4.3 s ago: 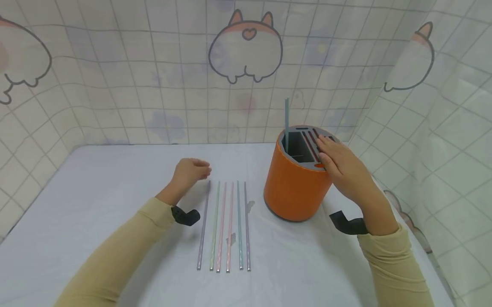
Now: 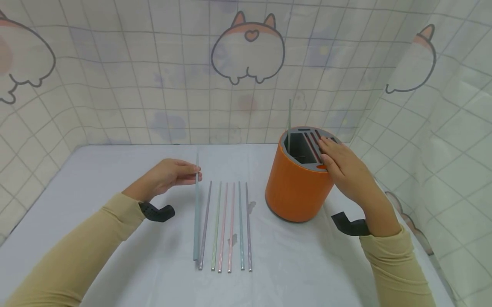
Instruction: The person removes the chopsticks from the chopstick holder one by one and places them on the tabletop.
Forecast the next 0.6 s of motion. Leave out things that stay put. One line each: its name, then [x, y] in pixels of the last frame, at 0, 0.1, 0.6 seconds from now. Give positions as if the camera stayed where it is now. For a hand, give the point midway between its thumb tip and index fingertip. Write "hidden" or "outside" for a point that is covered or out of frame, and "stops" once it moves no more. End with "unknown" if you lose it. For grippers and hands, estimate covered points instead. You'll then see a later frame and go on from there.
blue chopstick: [197, 206] [196, 211] [195, 221]
left hand: [200, 170] [200, 174] [202, 183]

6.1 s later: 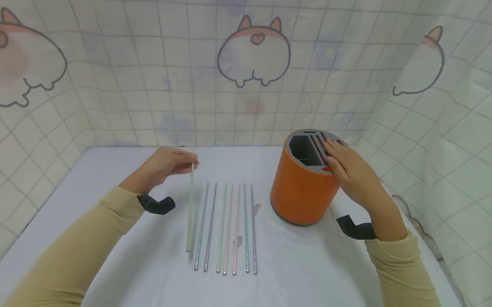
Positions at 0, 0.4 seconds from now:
green chopstick: [191, 198] [189, 218]
left hand: [199, 158] [200, 176]

